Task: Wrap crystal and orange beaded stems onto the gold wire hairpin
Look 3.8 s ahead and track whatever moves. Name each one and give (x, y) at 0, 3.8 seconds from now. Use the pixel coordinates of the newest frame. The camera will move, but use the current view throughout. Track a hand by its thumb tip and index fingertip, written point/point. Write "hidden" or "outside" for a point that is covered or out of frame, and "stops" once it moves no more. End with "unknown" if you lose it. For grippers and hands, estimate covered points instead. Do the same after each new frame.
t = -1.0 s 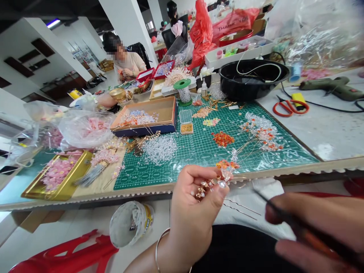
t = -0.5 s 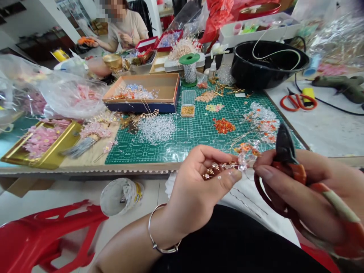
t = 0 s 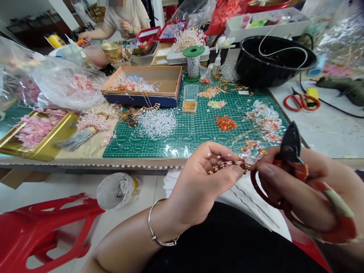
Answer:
beaded gold wire hairpin ornament: (239, 161) (261, 185)
red-handled pliers: (297, 174) (322, 188)
left hand: (247, 169)/(233, 164) (265, 198)/(261, 190)
right hand: (253, 168)/(257, 172) (281, 192)/(270, 195)

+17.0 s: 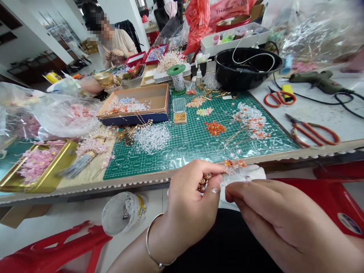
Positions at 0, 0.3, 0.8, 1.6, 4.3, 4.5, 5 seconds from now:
beaded gold wire hairpin ornament: (221, 173) (217, 165) (224, 166) (214, 161) (227, 172) (217, 168) (218, 172)
left hand: (217, 176)/(224, 176) (222, 170)/(212, 166) (231, 171)/(224, 163) (214, 164)/(219, 162) (240, 180)/(215, 177) (226, 171)/(210, 169) (219, 176)/(213, 172)
right hand: (242, 198)/(243, 220) (227, 206)/(233, 206) (254, 200)/(237, 192) (249, 179)/(240, 197) (231, 169)/(239, 190) (228, 178)/(235, 180) (241, 189)/(232, 187)

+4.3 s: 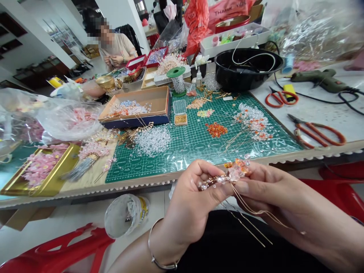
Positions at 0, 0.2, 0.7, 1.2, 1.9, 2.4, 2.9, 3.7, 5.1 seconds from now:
beaded gold wire hairpin ornament: (229, 177) (219, 172) (220, 176) (219, 176) (206, 167) (210, 169) (212, 167) (211, 140) (279, 65)
left hand: (243, 186)/(217, 182) (228, 176)/(212, 174) (221, 180)/(215, 177) (214, 185)/(222, 181) (214, 171)/(203, 169) (217, 172)/(206, 172) (223, 167)/(210, 169) (221, 141)/(209, 141) (288, 68)/(274, 62)
right hand: (233, 174)/(242, 195) (230, 184)/(238, 185) (244, 194)/(235, 192) (240, 195)/(231, 199) (240, 213)/(224, 207) (231, 196)/(220, 189) (240, 208)/(234, 230) unknown

